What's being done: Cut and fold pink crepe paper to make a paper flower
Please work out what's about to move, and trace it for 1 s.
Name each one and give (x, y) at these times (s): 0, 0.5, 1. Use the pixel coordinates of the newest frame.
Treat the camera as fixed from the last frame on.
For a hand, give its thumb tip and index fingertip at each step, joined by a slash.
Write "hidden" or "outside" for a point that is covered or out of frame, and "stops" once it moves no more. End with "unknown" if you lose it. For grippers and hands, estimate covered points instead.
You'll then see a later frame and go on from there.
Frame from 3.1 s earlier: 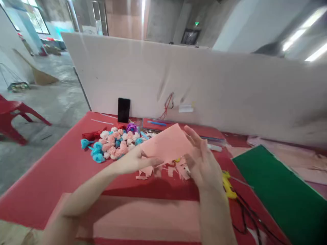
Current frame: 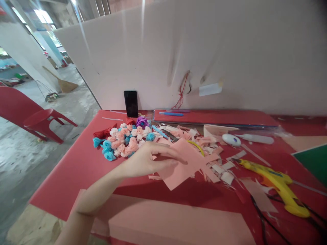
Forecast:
folded pink crepe paper piece: (181, 163) (181, 159) (181, 153)
left hand: (176, 161)/(186, 163) (175, 159)/(185, 159) (173, 157)/(178, 151)

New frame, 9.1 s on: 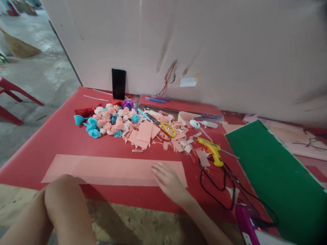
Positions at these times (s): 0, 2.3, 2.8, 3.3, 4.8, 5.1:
long pink crepe paper strip: (115, 171) (121, 167) (103, 164) (108, 174) (106, 172) (105, 170)
left hand: outside (92, 150)/(91, 154) (128, 170)/(135, 158) (126, 191)/(129, 191) (119, 202)/(133, 190) (118, 201)/(133, 191)
right hand: (157, 176)/(149, 170) (170, 162)/(166, 160) (167, 181)/(161, 184) (160, 183)/(156, 176) (155, 175)/(154, 175) (160, 158)/(160, 158)

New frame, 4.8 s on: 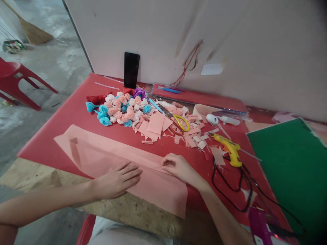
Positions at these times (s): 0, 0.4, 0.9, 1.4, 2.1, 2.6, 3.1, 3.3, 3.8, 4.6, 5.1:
long pink crepe paper strip: (118, 159) (117, 157) (113, 158) (138, 149) (140, 151) (138, 150) (137, 154) (138, 155) (133, 148) (136, 162) (136, 162)
left hand: (127, 188)/(140, 179) (126, 187)/(140, 179) (133, 190)/(144, 182) (152, 153)/(153, 154) (150, 155)/(149, 152) (148, 158)/(146, 154) (145, 153)/(143, 152) (143, 152)/(139, 151) (141, 169)/(155, 161) (107, 130)/(99, 135) (108, 102)/(98, 109)
right hand: (164, 167)/(163, 167) (170, 151)/(171, 151) (163, 166)/(159, 166) (100, 186)/(86, 188) (35, 217)/(47, 210) unknown

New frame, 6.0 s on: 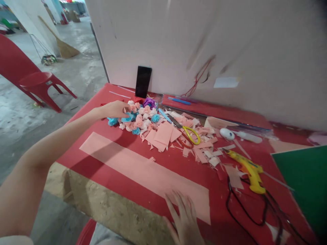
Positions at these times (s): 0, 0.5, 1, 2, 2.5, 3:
long pink crepe paper strip: (141, 171) (141, 171) (141, 171) (136, 172) (126, 171) (128, 171)
small pink paper scrap: (152, 159) (152, 159) (152, 159) (146, 163) (178, 146) hidden
left hand: (129, 117)/(129, 113) (125, 108)/(127, 106) (125, 104)/(126, 103) (140, 173)/(141, 174) (138, 170)/(143, 169) (138, 173)/(143, 173)
right hand: (169, 211)/(164, 193) (169, 212)/(164, 193) (169, 212)/(165, 193) (154, 165)/(148, 157) (184, 146)/(180, 146) (167, 192)/(167, 176)

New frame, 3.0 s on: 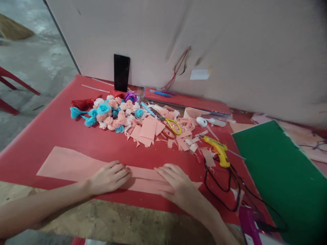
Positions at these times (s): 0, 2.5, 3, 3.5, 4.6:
long pink crepe paper strip: (115, 174) (92, 158) (91, 156) (94, 156) (94, 156)
scissors with yellow and red handles: (167, 122) (208, 147) (194, 186) (188, 191) (181, 189)
left hand: (126, 175)/(131, 173) (117, 155)/(125, 151) (149, 161)/(154, 163) (154, 169)/(154, 169) (151, 179)/(161, 176)
right hand: (157, 187)/(155, 171) (196, 151)/(192, 142) (203, 188)/(191, 172) (196, 191)/(183, 178) (193, 193)/(175, 178)

